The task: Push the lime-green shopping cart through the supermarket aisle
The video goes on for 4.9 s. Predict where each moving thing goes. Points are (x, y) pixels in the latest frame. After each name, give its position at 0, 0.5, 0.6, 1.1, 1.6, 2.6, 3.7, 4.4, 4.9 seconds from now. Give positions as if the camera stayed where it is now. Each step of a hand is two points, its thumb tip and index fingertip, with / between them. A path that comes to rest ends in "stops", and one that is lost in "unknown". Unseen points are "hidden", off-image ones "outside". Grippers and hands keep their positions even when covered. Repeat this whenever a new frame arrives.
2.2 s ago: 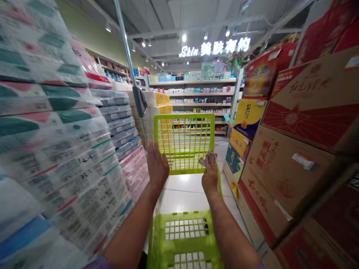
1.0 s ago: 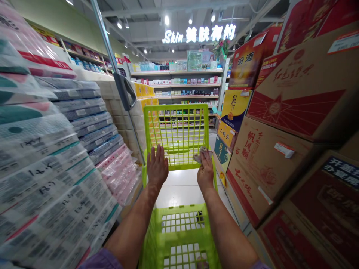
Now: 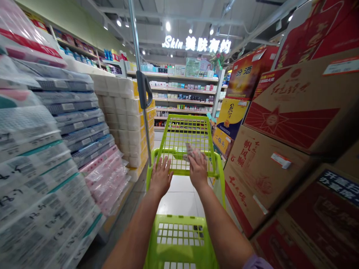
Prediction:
lime-green shopping cart with hinged grid panel: (185, 160) (182, 159) (182, 160) (181, 166) (176, 162) (177, 162) stops
crumpled grey patterned cloth: (192, 152) (193, 154) (192, 154) (185, 162) (190, 156) (162, 163) (163, 162) (162, 161) (176, 165)
left hand: (171, 171)/(170, 159) (169, 170)/(168, 159) (168, 172)/(166, 160) (162, 174)/(161, 164) (170, 175)/(168, 163) (166, 171)/(164, 162) (172, 173)/(167, 160) (166, 172)/(163, 161) (169, 174)/(170, 162)
right hand: (192, 161)/(187, 153) (194, 164)/(188, 156) (194, 165)/(187, 156) (189, 174)/(180, 165) (190, 167)/(186, 155) (178, 171)/(179, 159) (175, 173)/(179, 160) stops

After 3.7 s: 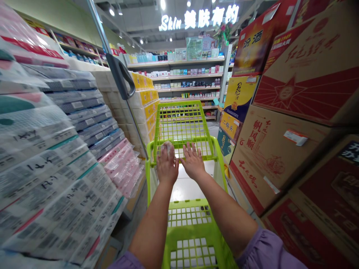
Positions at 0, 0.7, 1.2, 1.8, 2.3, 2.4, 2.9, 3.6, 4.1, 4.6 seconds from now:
crumpled grey patterned cloth: (167, 149) (166, 148) (181, 151) (180, 148) (187, 144) (189, 144) (179, 158) (184, 158) (193, 148) (185, 147)
left hand: (177, 159)/(171, 147) (171, 158)/(167, 149) (174, 160)/(174, 149) (180, 161)/(179, 149) (178, 161)/(177, 151) (178, 161)/(177, 151) (172, 154)/(171, 155) (180, 156)/(178, 155) (177, 158)/(176, 149) (178, 162)/(176, 151)
right hand: (180, 159)/(183, 146) (180, 158)/(182, 146) (181, 159)/(182, 147) (179, 155)/(178, 145) (191, 152)/(184, 143) (192, 150)/(189, 141) (183, 151)/(185, 150) (184, 150)/(186, 144) (194, 147)/(191, 138) (190, 154)/(180, 147)

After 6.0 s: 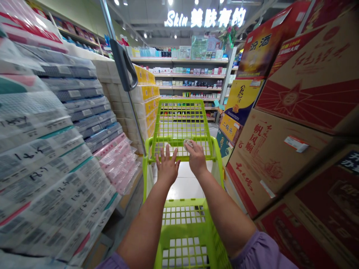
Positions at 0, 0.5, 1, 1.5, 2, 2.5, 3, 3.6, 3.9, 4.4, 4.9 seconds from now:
crumpled grey patterned cloth: (190, 144) (186, 145) (182, 147) (183, 144) (191, 126) (189, 127) (194, 124) (190, 122) (193, 123) (200, 125) (189, 128)
right hand: (192, 152)/(184, 144) (186, 154)/(180, 146) (185, 158)/(176, 149) (187, 147)/(178, 141) (193, 135)/(186, 126) (192, 135)/(185, 127) (193, 131)/(189, 121) (186, 130)/(186, 122) (185, 133)/(187, 125) (188, 134)/(193, 124) (183, 140)/(186, 130)

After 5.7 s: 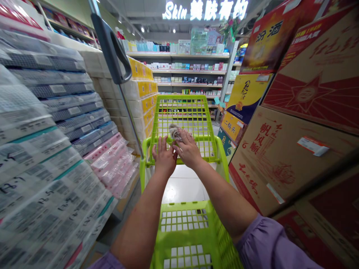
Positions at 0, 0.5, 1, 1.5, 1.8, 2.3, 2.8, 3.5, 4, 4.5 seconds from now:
crumpled grey patterned cloth: (176, 134) (176, 140) (165, 137) (174, 140) (169, 140) (169, 141) (164, 142) (164, 142) (165, 144) (173, 152)
left hand: (176, 151)/(175, 143) (172, 153)/(180, 142) (165, 149)/(166, 139) (170, 151)/(172, 142) (170, 151)/(170, 141) (170, 153)/(171, 142) (167, 152)/(165, 140) (167, 151)/(167, 143) (167, 151)/(166, 146) (170, 155)/(170, 150)
right hand: (175, 146)/(174, 138) (176, 153)/(169, 151) (183, 142)/(187, 129) (182, 144)/(183, 130) stops

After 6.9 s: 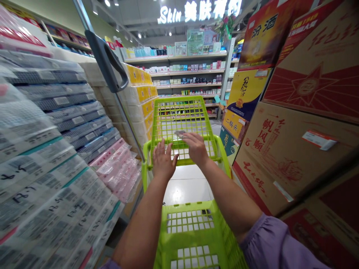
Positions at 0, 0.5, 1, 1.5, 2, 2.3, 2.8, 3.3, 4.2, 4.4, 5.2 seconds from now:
crumpled grey patterned cloth: (182, 135) (199, 127) (199, 131) (196, 129) (198, 140) (199, 147) (185, 152) (185, 151) (192, 148) (178, 156) (183, 152)
left hand: (176, 154)/(171, 144) (176, 154)/(171, 144) (176, 154)/(171, 144) (176, 154)/(171, 144) (172, 154)/(168, 143) (173, 167)/(170, 155) (176, 176)/(172, 162) (175, 177)/(171, 162) (179, 179)/(173, 164) stops
right hand: (190, 141)/(182, 137) (200, 135)/(196, 125) (200, 139)/(195, 127) (200, 137)/(195, 128) (202, 147)/(196, 138) (202, 155)/(196, 144) (193, 156)/(186, 150) (191, 158)/(183, 151) (195, 157)/(187, 151) (189, 159)/(179, 157) (192, 158)/(182, 156)

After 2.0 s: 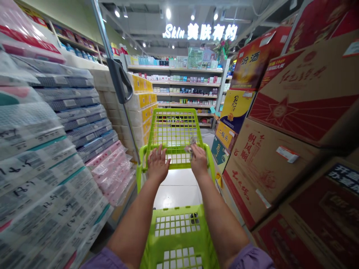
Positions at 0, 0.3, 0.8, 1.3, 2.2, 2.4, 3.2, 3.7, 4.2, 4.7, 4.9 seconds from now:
crumpled grey patterned cloth: (192, 148) (192, 154) (180, 158) (179, 157) (186, 155) (173, 161) (177, 158) (186, 155) (186, 154) (198, 155) (199, 156)
left hand: (168, 159)/(165, 149) (168, 171)/(166, 160) (169, 180)/(167, 166) (169, 180)/(166, 166) (172, 182)/(168, 168) (172, 181)/(169, 168) (172, 181)/(169, 167) (172, 181)/(169, 167) (172, 181)/(169, 167) (171, 179)/(168, 167) (171, 178)/(167, 167)
right hand: (195, 154)/(190, 146) (195, 161)/(190, 151) (187, 162)/(181, 156) (185, 164)/(177, 156) (188, 163)/(181, 157) (183, 165)/(174, 162) (185, 164)/(177, 161) (190, 163)/(182, 157) (193, 161)/(187, 153) (199, 155)/(205, 145) (201, 154)/(205, 145)

